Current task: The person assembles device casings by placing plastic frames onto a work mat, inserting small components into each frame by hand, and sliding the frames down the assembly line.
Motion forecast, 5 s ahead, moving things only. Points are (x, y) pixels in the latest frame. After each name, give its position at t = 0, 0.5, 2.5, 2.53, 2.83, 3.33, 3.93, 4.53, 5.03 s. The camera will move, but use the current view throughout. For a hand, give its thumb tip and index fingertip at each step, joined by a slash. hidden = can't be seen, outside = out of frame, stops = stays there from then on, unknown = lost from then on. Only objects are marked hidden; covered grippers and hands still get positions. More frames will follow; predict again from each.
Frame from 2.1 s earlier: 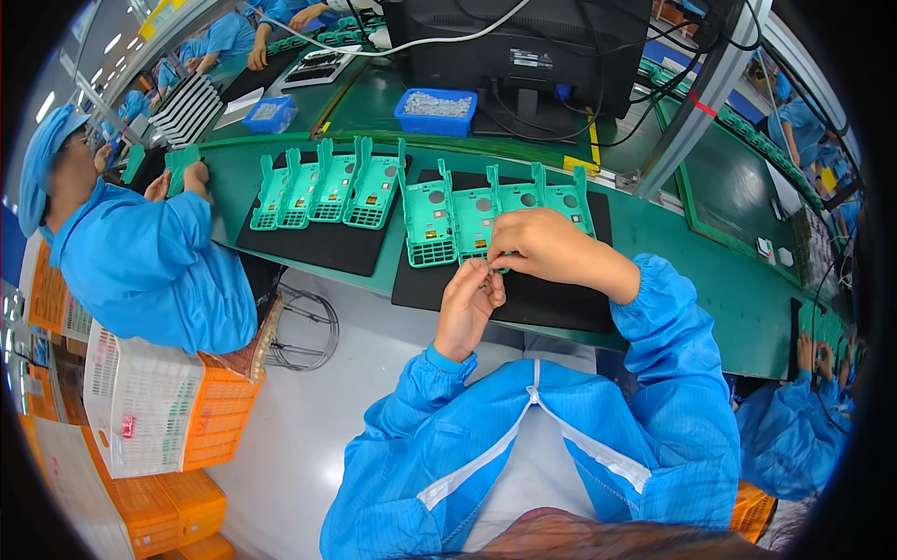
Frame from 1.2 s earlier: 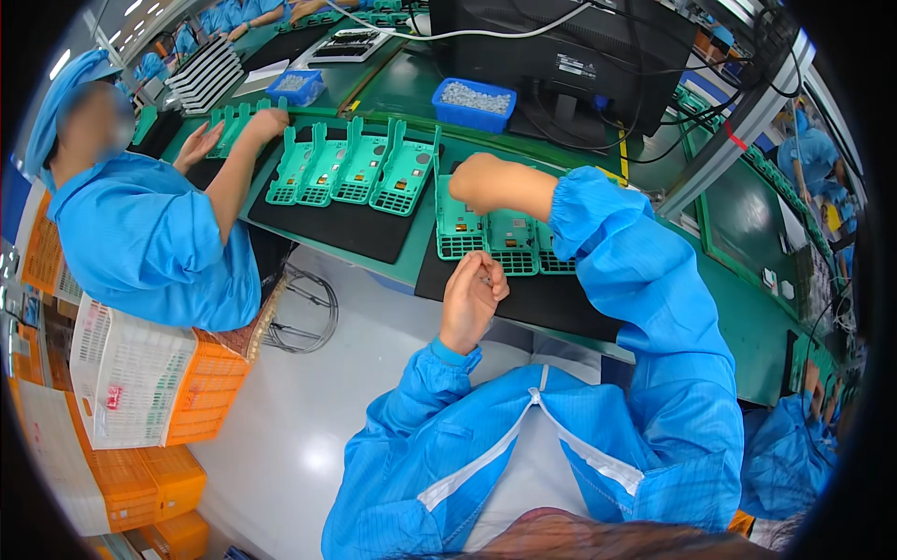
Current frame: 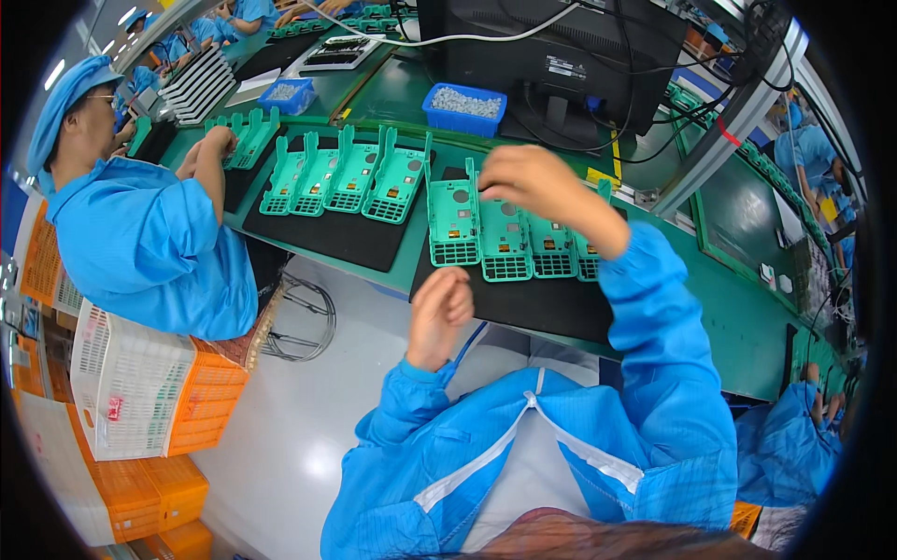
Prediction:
black mat with four green casings: (516, 252) (525, 251) (636, 314) (653, 315) (733, 334) (751, 342) stops
black mat with four green casings: (336, 196) (336, 196) (336, 196) (336, 196) (336, 196) (336, 196) (340, 200) (506, 234) (514, 236)
left hand: (447, 274)/(461, 277) (466, 240)/(472, 227) outside/(569, 553) outside (467, 553)/(515, 552) (395, 507)/(428, 508) (376, 269)/(362, 253) (494, 314)/(495, 292) (589, 232)/(600, 227)
right hand: (496, 195)/(494, 185) (642, 201)/(636, 189) (721, 306)/(719, 292) (733, 310)/(731, 296) (787, 270)/(788, 243) (461, 166)/(436, 149) (434, 171)/(424, 157) (626, 185)/(616, 162) (614, 216)/(601, 196)

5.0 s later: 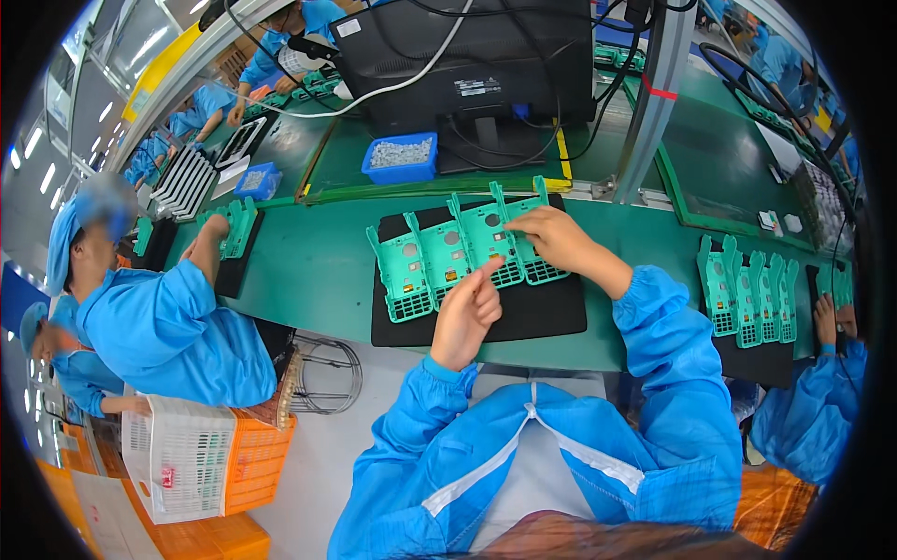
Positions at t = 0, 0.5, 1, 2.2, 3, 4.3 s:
few small clear plastic components: hidden (507, 277) (508, 286) (498, 302) (495, 301) (492, 306)
left hand: (479, 273)/(501, 260) (481, 253)/(520, 244) (502, 269)/(518, 254) (494, 284)/(515, 271) (492, 285)/(512, 269) (486, 287)/(499, 290)
right hand: (531, 237)/(511, 222) (531, 266)/(527, 261) (529, 272)/(525, 259) (535, 229)/(535, 227) (539, 235)/(531, 225) (499, 288)/(498, 281)

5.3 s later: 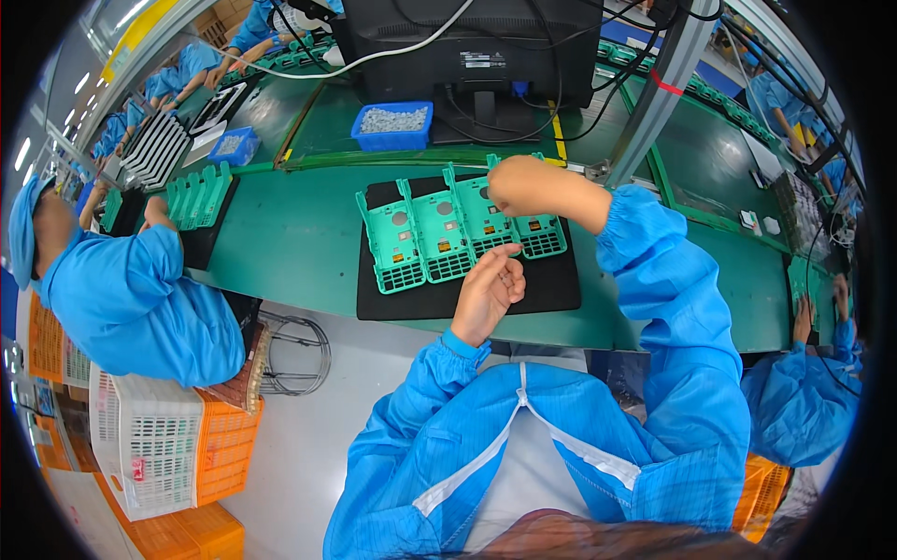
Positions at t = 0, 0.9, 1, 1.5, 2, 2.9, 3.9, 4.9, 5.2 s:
few small clear plastic components: hidden hidden hidden (487, 285) (463, 281) (461, 279) hidden hidden hidden
left hand: (501, 255)/(520, 247) (495, 256)/(512, 247) (495, 255)/(512, 247) (467, 262)/(502, 248) (433, 256)/(473, 242) (457, 263)/(473, 257) (439, 266)/(462, 258) (437, 265)/(461, 252) (426, 269)/(454, 255)
right hand: (509, 208)/(507, 204) (501, 203)/(496, 202) (503, 204)/(496, 201) (503, 213)/(500, 211) (472, 275)/(458, 272) (472, 267)/(461, 252) (452, 231)/(457, 224) (457, 222)/(453, 215) (459, 223)/(450, 219)

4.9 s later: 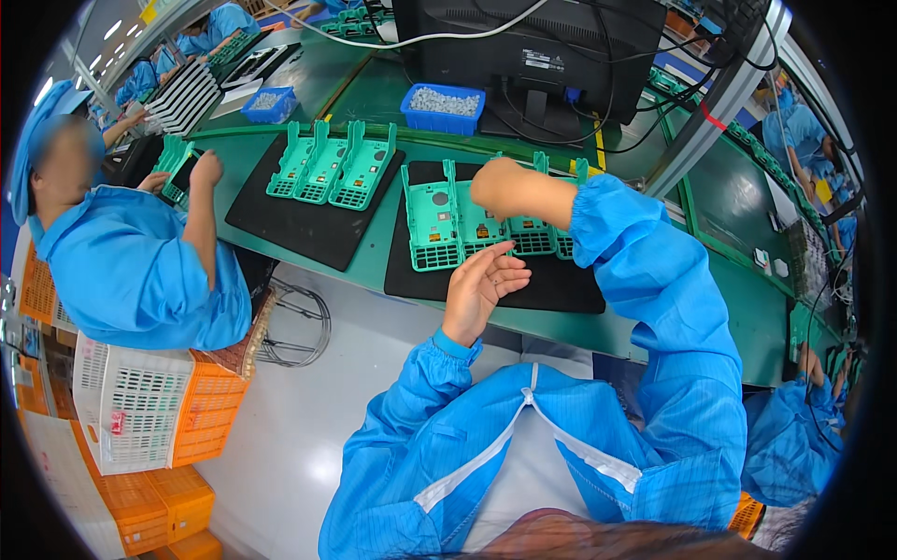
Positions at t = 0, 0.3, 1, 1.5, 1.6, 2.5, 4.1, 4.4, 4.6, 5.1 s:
left hand: (487, 253)/(510, 244) (476, 255)/(502, 246) (452, 255)/(480, 243) (460, 265)/(473, 262) (453, 265)/(465, 260) (473, 283)/(475, 258) (476, 285)/(480, 261) unknown
right hand: (504, 214)/(501, 207) (505, 216)/(497, 210) (494, 267)/(488, 259) (481, 266)/(482, 259) (471, 240)/(474, 233) (456, 215)/(449, 210) (459, 218)/(449, 216) (460, 215)/(452, 213) (454, 218)/(447, 214) (506, 203)/(497, 188)

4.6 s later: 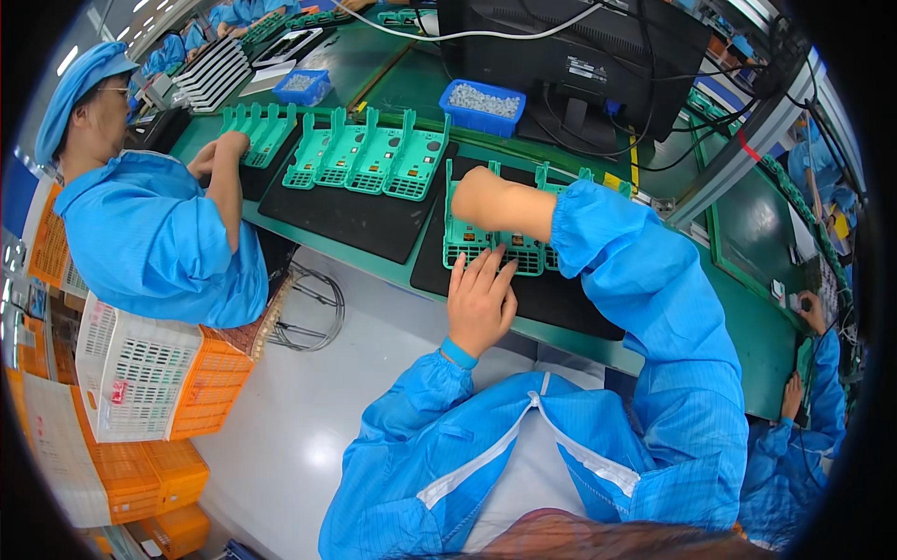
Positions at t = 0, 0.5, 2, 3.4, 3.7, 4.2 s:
black mat with four green casings: (519, 242) (519, 242) (745, 355) stops
black mat with four green casings: (359, 178) (359, 178) (365, 179) (513, 254) stops
left hand: (506, 286)/(514, 263) (491, 293)/(493, 260) (387, 261)/(412, 225) (538, 298)/(548, 276) (533, 296)/(545, 274) (526, 286)/(539, 263)
right hand: (488, 221)/(482, 217) (545, 213)/(538, 197) (781, 386)/(788, 369) (566, 160)/(556, 154) (503, 101)/(490, 100) (484, 96)/(477, 92)

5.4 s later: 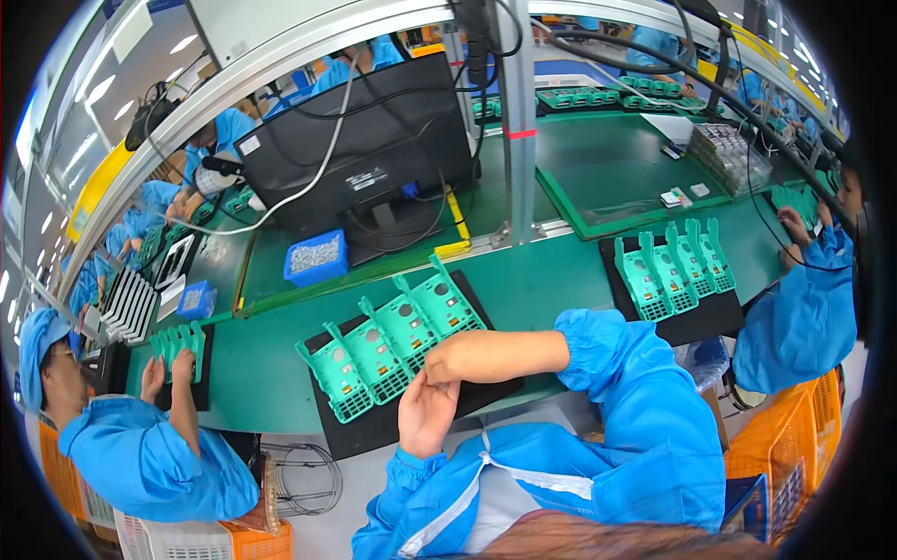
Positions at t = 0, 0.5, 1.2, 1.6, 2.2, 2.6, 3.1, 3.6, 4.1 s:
handful of small clear plastic components: hidden hidden (451, 377) (431, 380) (439, 386) (424, 391) (411, 396) stops
left hand: (421, 371)/(434, 361) (437, 357)/(444, 349) (442, 364)/(449, 352) (422, 367)/(431, 358) (429, 370)/(439, 363) (417, 385)/(425, 365) (407, 398)/(414, 371) (407, 396)/(415, 371) (389, 389)/(412, 369)
right hand: (448, 385)/(442, 380) (460, 364)/(451, 361) (456, 361)/(453, 351) (439, 357)/(431, 347) (444, 370)/(441, 365) (425, 323)/(425, 317) (429, 316)/(424, 314) (426, 321)/(425, 315) (423, 314)/(420, 315)

